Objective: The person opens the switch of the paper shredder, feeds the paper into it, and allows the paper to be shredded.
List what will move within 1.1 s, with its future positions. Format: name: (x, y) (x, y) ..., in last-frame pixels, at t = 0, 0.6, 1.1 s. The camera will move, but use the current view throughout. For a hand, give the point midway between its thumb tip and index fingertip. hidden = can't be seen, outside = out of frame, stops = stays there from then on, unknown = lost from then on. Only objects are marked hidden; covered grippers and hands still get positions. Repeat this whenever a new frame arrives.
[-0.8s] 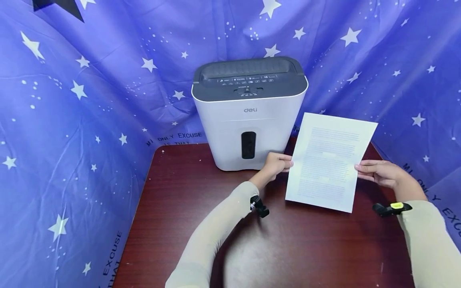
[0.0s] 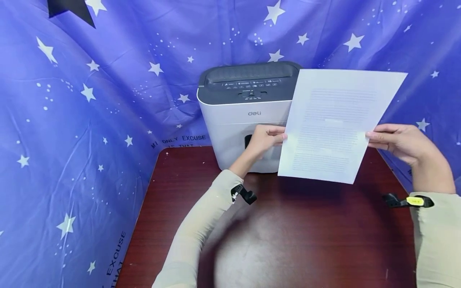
printed white paper sheet: (331, 126) (319, 97) (308, 82)
left hand: (295, 133) (277, 107) (262, 94)
right hand: (379, 135) (370, 106) (361, 90)

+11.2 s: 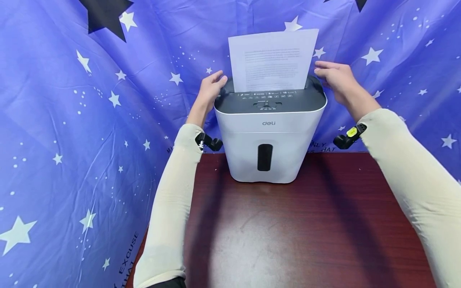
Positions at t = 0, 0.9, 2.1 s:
left hand: (230, 73) (226, 87) (225, 89)
right hand: (322, 65) (319, 81) (319, 83)

